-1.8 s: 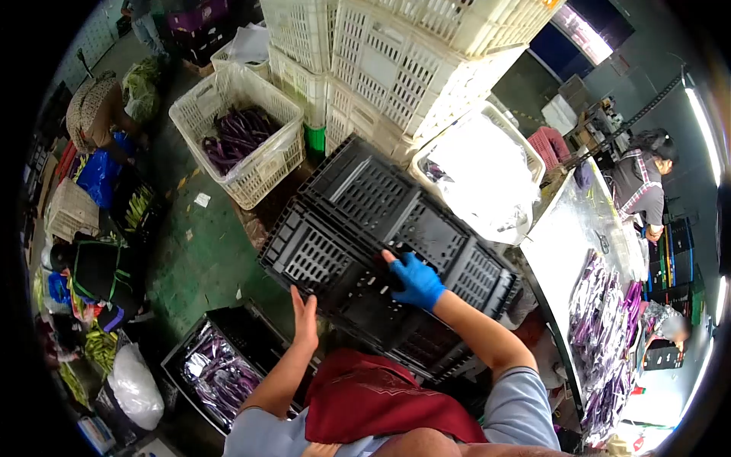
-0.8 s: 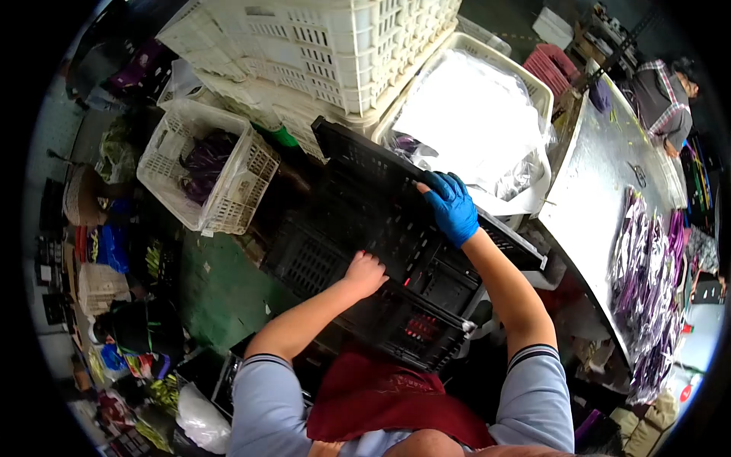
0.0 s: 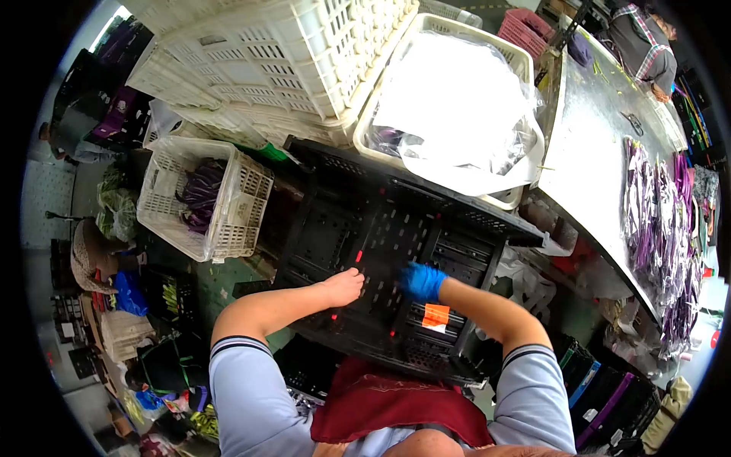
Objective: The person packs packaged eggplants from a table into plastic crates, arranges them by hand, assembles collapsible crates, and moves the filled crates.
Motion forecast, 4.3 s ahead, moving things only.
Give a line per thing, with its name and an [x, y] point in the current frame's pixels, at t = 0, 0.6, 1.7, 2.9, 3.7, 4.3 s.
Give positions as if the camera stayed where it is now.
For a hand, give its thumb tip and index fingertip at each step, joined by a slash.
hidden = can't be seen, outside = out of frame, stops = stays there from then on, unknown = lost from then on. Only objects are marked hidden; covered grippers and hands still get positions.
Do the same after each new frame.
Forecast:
black collapsible crate: [394, 260] [386, 264] [394, 276] hidden hidden [394, 263]
bag of eggplants: hidden hidden hidden [649, 214] [634, 210] [434, 255]
bag of eggplants: hidden hidden hidden [658, 233] [651, 231] [532, 200]
left hand: [350, 297]/[347, 295] [270, 244]/[267, 245] [385, 314]/[371, 324] [659, 233]/[652, 234] [657, 225]/[654, 222] [511, 305]/[493, 289]
right hand: [408, 288]/[400, 281] [469, 315]/[475, 313] [496, 305]/[498, 292] [670, 254]/[673, 253] [673, 245]/[672, 238] [619, 232]/[600, 205]

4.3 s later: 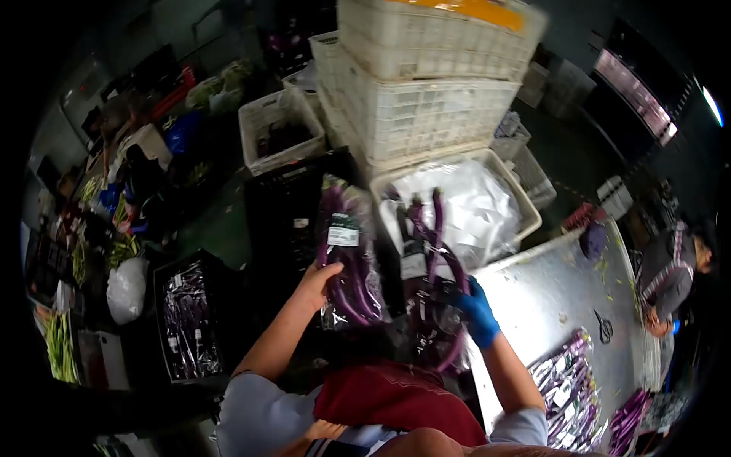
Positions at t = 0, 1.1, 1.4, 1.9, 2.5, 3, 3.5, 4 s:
bag of eggplants: [348, 254] [289, 236] [303, 230] hidden hidden [290, 247] stops
bag of eggplants: [432, 280] [315, 243] hidden hidden hidden [314, 238] stops
bag of eggplants: [551, 366] [551, 366] [551, 366] [551, 366] [512, 319] [465, 311] [341, 235] [337, 241]
bag of eggplants: hidden hidden [567, 384] [563, 398] [533, 362] [499, 343] [492, 333] [373, 264]
left hand: [344, 267]/[345, 257] [295, 261]/[293, 248] [307, 236]/[296, 221] [530, 360]/[529, 352] [508, 337]/[506, 330] [456, 314]/[459, 298] [336, 238]/[333, 228] [323, 235]/[319, 233]
right hand: [451, 299]/[450, 276] [325, 248]/[327, 236] [496, 318]/[506, 304] [532, 397]/[553, 399] [536, 372]/[546, 374] [508, 362]/[512, 357] [499, 345]/[503, 333] [387, 271]/[386, 261]

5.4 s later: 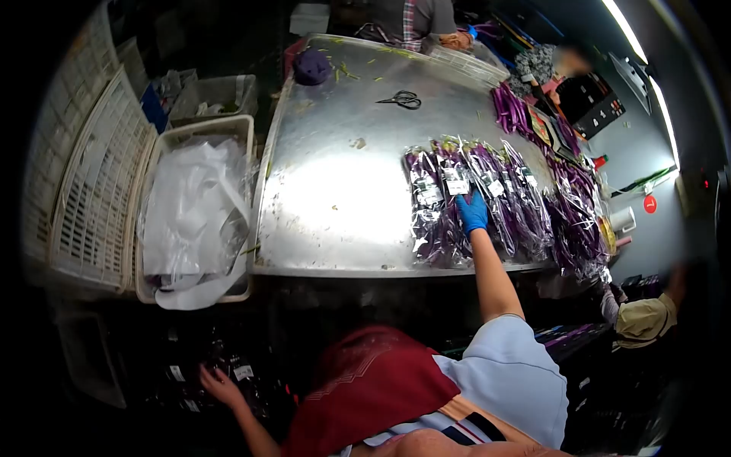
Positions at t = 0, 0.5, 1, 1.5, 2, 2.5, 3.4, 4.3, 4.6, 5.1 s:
bag of eggplants: [426, 206] [369, 204] [342, 229] [246, 396] [265, 379] [262, 387] stops
bag of eggplants: [459, 194] [440, 191] [386, 225] [239, 300] [127, 375] [156, 417] hidden hidden hidden hidden
bag of eggplants: hidden [473, 190] [473, 190] [473, 190] [473, 190] [473, 190] [473, 190] [395, 223] [311, 230] [171, 387]
bag of eggplants: hidden [501, 193] hidden hidden hidden hidden [498, 190] [456, 190] [399, 188] [204, 307]
left hand: [218, 369]/[203, 363] [366, 206]/[354, 198] [346, 237]/[336, 216] [248, 403]/[241, 385] [262, 376]/[255, 368] [187, 400]/[181, 396] [165, 358]/[152, 359] [385, 220]/[376, 211] [305, 242]/[295, 223] [176, 383]/[168, 378]
right hand: [453, 198]/[469, 192] [421, 214]/[419, 209] [407, 225]/[392, 220] [327, 246]/[310, 216] [236, 319]/[219, 297] [183, 376]/[177, 365] [482, 198]/[496, 188] [457, 199]/[463, 195] [412, 202]/[409, 191] [247, 313]/[227, 280]

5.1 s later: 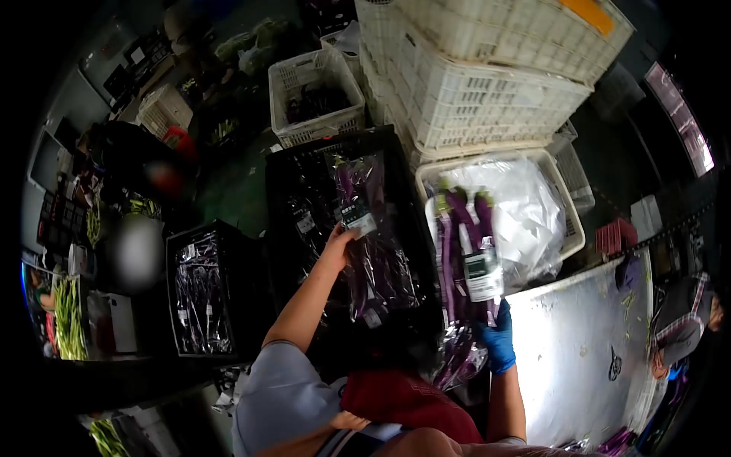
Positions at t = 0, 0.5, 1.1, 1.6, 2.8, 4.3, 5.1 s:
bag of eggplants: [368, 238] [334, 211] [360, 219] hidden hidden [347, 223] hidden
bag of eggplants: [468, 280] [373, 201] [384, 211] [384, 211] [384, 211] [384, 211] hidden
bag of eggplants: hidden hidden hidden outside [549, 430] [374, 317] [378, 313]
left hand: [357, 230]/[355, 217] [341, 220]/[325, 212] [384, 241]/[382, 224] [470, 245]/[475, 226] [558, 424]/[555, 429] [367, 287]/[370, 281] [391, 323]/[401, 301]
right hand: [472, 325]/[493, 297] [379, 217]/[395, 201] [449, 320]/[455, 304] outside [546, 444]/[548, 442] [403, 322]/[399, 313] [463, 377]/[466, 367]

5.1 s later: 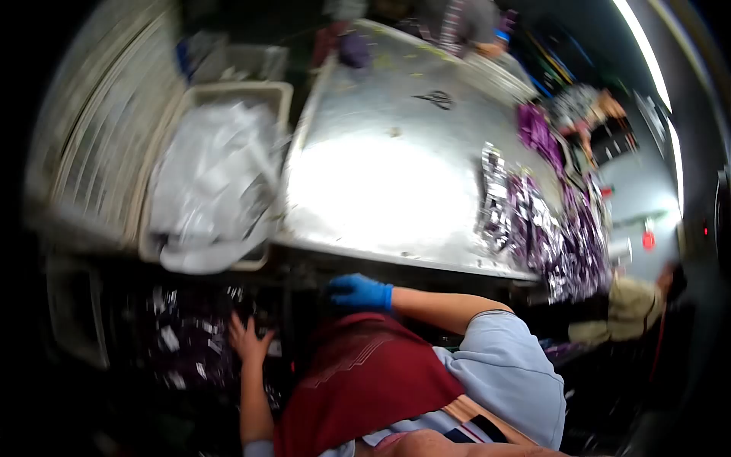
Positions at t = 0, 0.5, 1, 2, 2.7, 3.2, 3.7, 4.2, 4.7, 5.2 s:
bag of eggplants: [260, 343] hidden hidden [246, 351] stops
bag of eggplants: [495, 200] [486, 203] [450, 194] [356, 192] [174, 376] hidden hidden hidden hidden hidden
bag of eggplants: [514, 214] [514, 214] [506, 211] [408, 201] [168, 341] hidden hidden hidden hidden hidden
bag of eggplants: hidden hidden [542, 220] hidden hidden hidden [526, 211] [489, 201] [487, 201] [457, 214]
bag of eggplants: hidden hidden hidden hidden hidden hidden [548, 220] [548, 220] [538, 215] [527, 219]
left hand: [271, 335]/[252, 318] [299, 241]/[293, 225] [458, 200]/[444, 199] [376, 213]/[364, 202] [183, 380]/[181, 385] [209, 357]/[189, 349] [202, 285]/[177, 296] [445, 214]/[436, 208] [488, 209]/[482, 212] [451, 209]/[448, 208]
right hand: [336, 296]/[328, 287] [479, 214]/[488, 204] [500, 227]/[507, 213] [422, 212]/[418, 197] [182, 341]/[171, 329] [246, 315]/[226, 302] [524, 224]/[534, 220] [528, 210]/[529, 210] [538, 222]/[538, 222] [524, 220]/[529, 218]

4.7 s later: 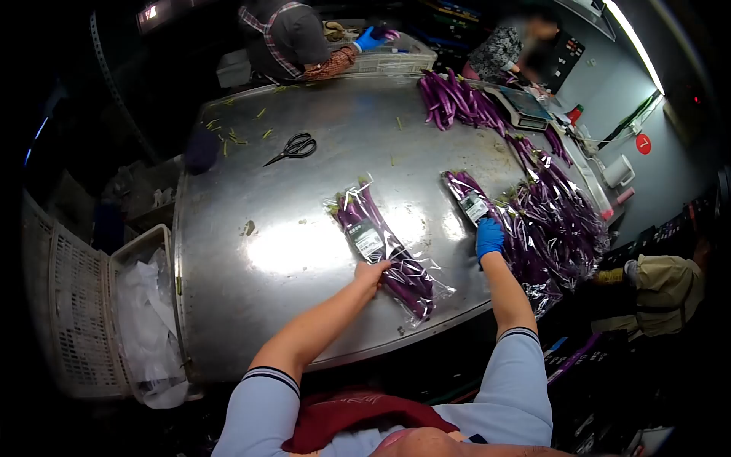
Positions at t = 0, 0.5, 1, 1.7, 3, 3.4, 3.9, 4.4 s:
bag of eggplants: [383, 251] [324, 306] [190, 405] [176, 439] [171, 452] stops
bag of eggplants: [480, 217] [464, 232] [324, 294] [159, 447] outside outside outside outside
left hand: [387, 261]/[383, 267] [313, 305]/[315, 301] [187, 421]/[173, 411] [175, 442]/[170, 446] outside outside outside/[202, 456] outside
right hand: [485, 225]/[485, 224] [461, 235]/[468, 227] [342, 292]/[340, 281] [176, 443]/[168, 432] outside outside/[241, 455] outside [202, 452]/[207, 456]

